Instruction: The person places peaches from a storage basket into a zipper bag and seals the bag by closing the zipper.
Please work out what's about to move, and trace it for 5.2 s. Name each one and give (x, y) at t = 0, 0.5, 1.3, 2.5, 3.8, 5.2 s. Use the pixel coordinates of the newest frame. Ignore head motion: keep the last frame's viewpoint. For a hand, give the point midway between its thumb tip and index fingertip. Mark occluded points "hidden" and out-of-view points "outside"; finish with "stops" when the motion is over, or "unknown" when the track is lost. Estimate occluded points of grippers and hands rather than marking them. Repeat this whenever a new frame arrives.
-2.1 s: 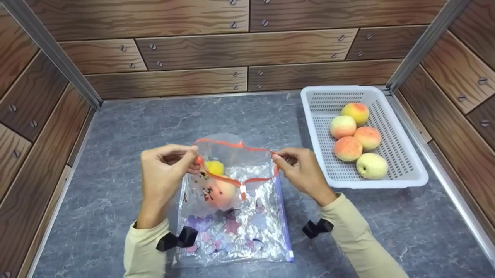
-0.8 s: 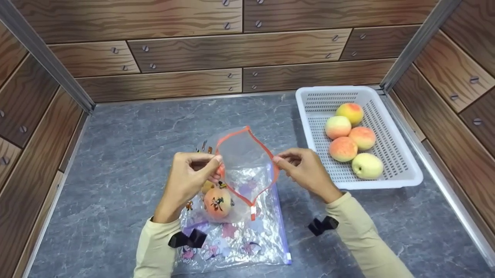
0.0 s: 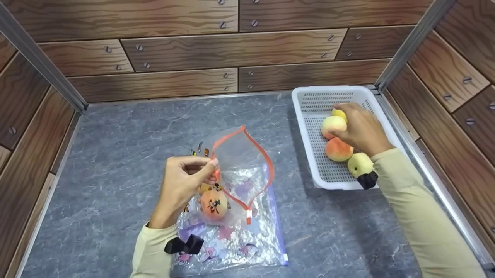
orange-red peach: (339, 149) (337, 149) (337, 150) (329, 126) (259, 149) (229, 180)
right hand: (336, 126) (342, 151) (341, 153) (337, 128) (273, 151) (312, 124)

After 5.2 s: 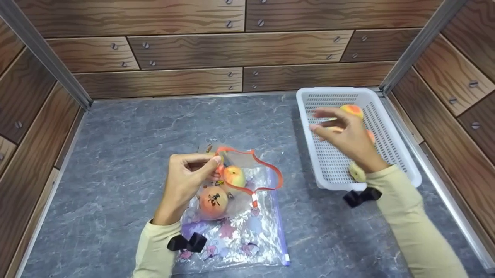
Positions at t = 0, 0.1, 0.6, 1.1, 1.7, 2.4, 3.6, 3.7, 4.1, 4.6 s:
pale yellow-green peach: (358, 171) (358, 171) (358, 171) (364, 169) (364, 170) (349, 149) (273, 150) (269, 153) (258, 161) (245, 171)
right hand: (318, 124) (326, 121) (351, 141) (365, 168) (366, 172) (355, 151) (285, 153) (282, 156) (272, 164) (270, 161)

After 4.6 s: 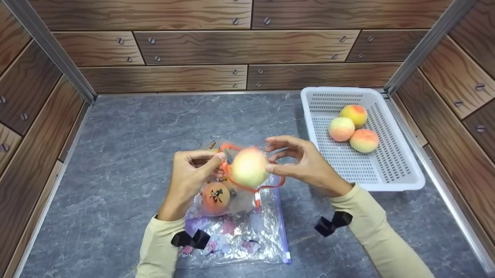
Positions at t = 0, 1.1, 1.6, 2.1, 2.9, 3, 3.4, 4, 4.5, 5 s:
pale yellow-green peach: (250, 168) (242, 193) stops
yellow peach with red blush: (364, 141) (364, 141) (364, 141) (361, 141) (356, 150) (357, 151) (361, 147) (346, 124) (310, 127) (278, 146)
right hand: (274, 159) (349, 118) (364, 132) (362, 148) (360, 152) (362, 152) (368, 148) (355, 128) (324, 133) (294, 151)

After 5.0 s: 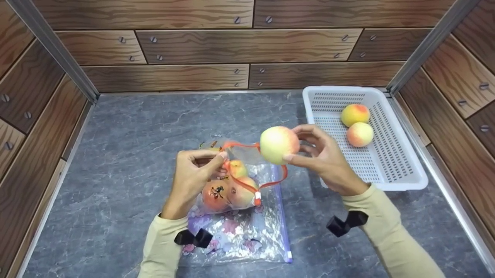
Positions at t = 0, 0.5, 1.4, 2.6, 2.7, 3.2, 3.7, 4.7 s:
clear cartoon-print bag with orange zipper: (235, 178) (233, 180) (235, 178) (228, 172) (227, 167) (230, 159) (235, 161) (248, 155)
orange-red peach: (237, 169) (236, 170) (235, 169) (230, 163) (228, 161) (232, 153) (241, 156) (247, 153)
pale yellow-green peach: (241, 192) (240, 193) (243, 193) (232, 185) (233, 181) (244, 171) (255, 168) (270, 160)
yellow peach with red blush: (279, 145) (263, 158) (216, 176) (205, 169) (203, 168) (213, 171) (225, 181) (244, 183)
left hand: (235, 159) (233, 160) (234, 159) (222, 140) (217, 135) (208, 132) (205, 147) (204, 135)
right hand: (295, 150) (278, 161) (285, 163) (254, 181) (254, 174) (265, 150) (269, 137) (284, 125)

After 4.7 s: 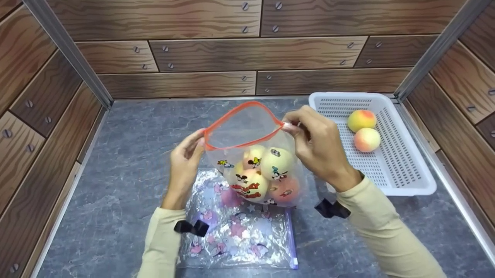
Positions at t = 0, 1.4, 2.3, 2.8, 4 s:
clear cartoon-print bag with orange zipper: (255, 158) (251, 174) (250, 174) (258, 174) (236, 166)
orange-red peach: (254, 157) (242, 166) (241, 168) hidden (239, 166)
yellow peach with red blush: (251, 185) (254, 193) (252, 196) (253, 198) hidden
left hand: (213, 140) (196, 150) (197, 156) (274, 146) (297, 156)
right hand: (290, 129) (316, 142) (315, 152) stops

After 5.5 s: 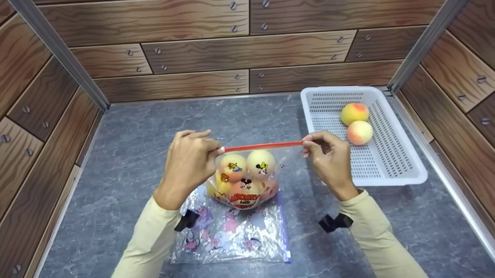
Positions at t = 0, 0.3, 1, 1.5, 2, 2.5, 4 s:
clear cartoon-print bag with orange zipper: (245, 175) (245, 174) (245, 174) (243, 174) (239, 174) (229, 158) (203, 117)
orange-red peach: (233, 167) (233, 167) (233, 166) (232, 168) (229, 167) (224, 156) (202, 117)
pale yellow-green peach: (261, 164) (261, 163) (261, 163) (258, 164) (256, 164) (252, 159) (205, 134)
yellow peach with red blush: (245, 193) (245, 194) (245, 193) (244, 193) (241, 193) (229, 181) (183, 123)
left hand: (231, 153) (219, 155) (196, 157) (200, 153) (198, 149) (187, 130) (182, 147)
right hand: (308, 146) (308, 145) (309, 146) (273, 141) (253, 148) (243, 132) (232, 99)

